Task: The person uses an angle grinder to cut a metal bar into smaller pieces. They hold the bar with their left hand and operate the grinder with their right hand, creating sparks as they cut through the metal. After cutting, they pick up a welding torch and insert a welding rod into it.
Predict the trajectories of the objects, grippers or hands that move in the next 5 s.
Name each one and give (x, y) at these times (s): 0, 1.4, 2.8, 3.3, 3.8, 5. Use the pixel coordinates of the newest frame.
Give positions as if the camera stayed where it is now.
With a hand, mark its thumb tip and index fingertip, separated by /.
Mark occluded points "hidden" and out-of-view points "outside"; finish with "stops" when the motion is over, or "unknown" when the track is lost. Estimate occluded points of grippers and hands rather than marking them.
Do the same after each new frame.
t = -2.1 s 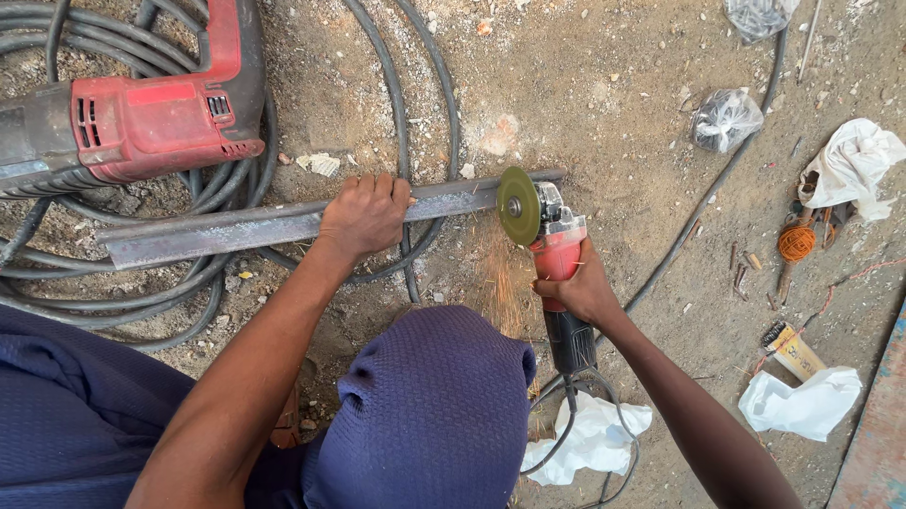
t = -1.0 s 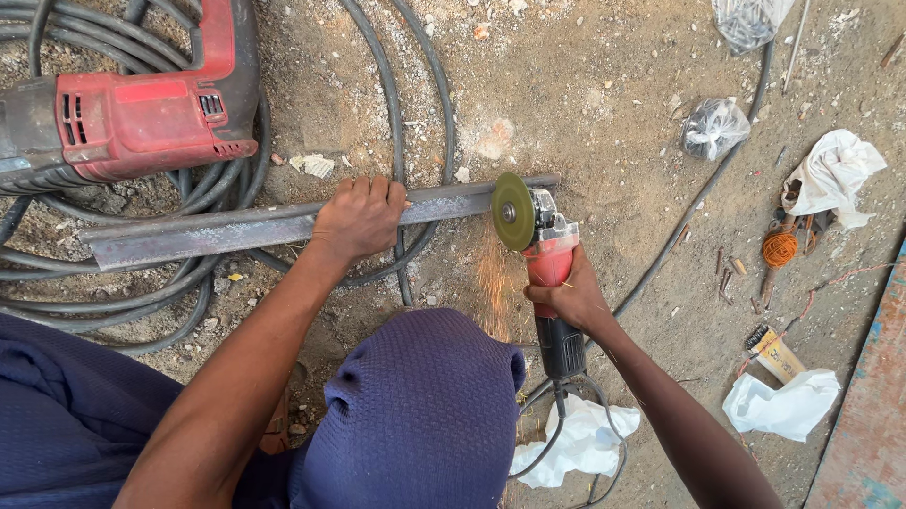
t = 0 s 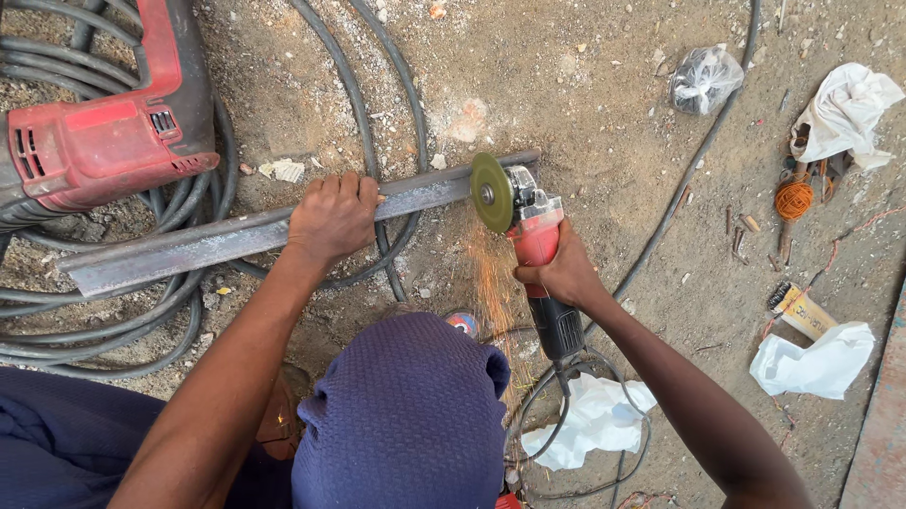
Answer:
long steel angle bar: (299, 225) (314, 220) (319, 216) (319, 216) (313, 218) (309, 221)

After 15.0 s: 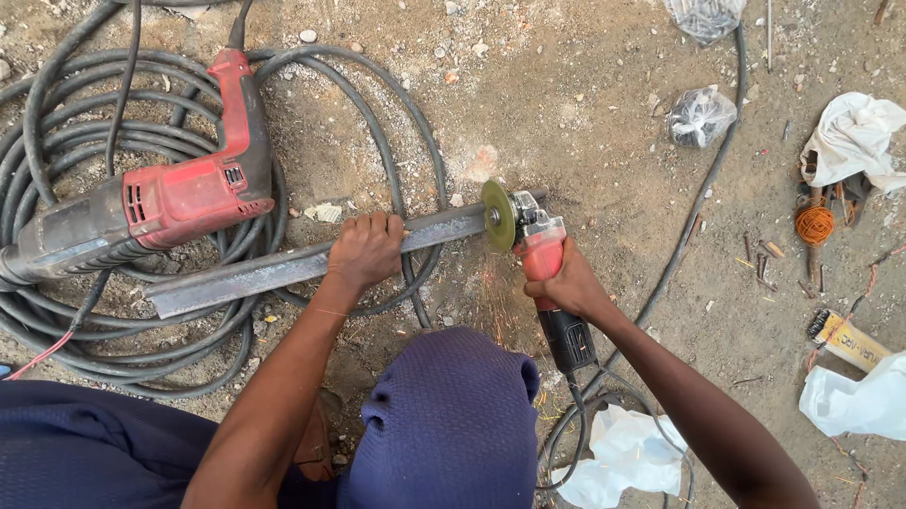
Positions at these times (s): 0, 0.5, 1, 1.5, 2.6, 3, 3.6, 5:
red and black angle grinder: (544, 262) (558, 270) (561, 281) (553, 281) (548, 275) stops
long steel angle bar: (344, 256) (346, 255) (353, 239) (345, 252) (347, 249) stops
left hand: (393, 237)/(386, 232) (398, 247)/(387, 225) (377, 244)/(379, 213) (393, 256)/(386, 225) (391, 244)/(398, 211) stops
right hand: (530, 289)/(550, 246) (543, 296)/(570, 250) (542, 307)/(568, 260) (539, 307)/(565, 258) (532, 302)/(558, 257) stops

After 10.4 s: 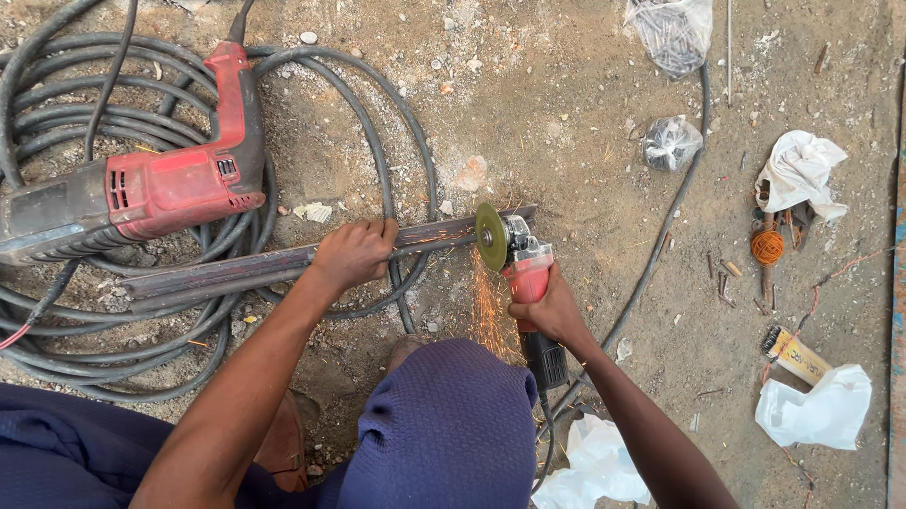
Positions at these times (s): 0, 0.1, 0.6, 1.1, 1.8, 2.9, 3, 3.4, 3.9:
red and black angle grinder: (528, 286) (527, 286) (527, 287) (592, 299) (592, 282) (615, 326) (619, 321) (612, 331) (602, 343)
long steel angle bar: (331, 257) (328, 259) (324, 259) (304, 237) (413, 205) stops
short steel angle piece: hidden hidden (508, 224) (508, 224) (508, 224) (516, 223) (518, 215) (512, 170) (521, 167)
left hand: (371, 249)/(381, 225) (371, 247)/(380, 224) (373, 247)/(383, 225) (400, 236)/(398, 230) (523, 332)/(521, 286) (491, 242)/(491, 231) (497, 232)/(496, 224) (492, 143)/(484, 140) (522, 135)/(499, 142)
right hand: (511, 309)/(537, 268) (511, 310)/(537, 269) (514, 312)/(538, 273) (570, 317)/(593, 284) (580, 283)/(592, 265) (601, 332)/(616, 307) (601, 332)/(616, 309) (595, 335)/(607, 315) (587, 349)/(600, 328)

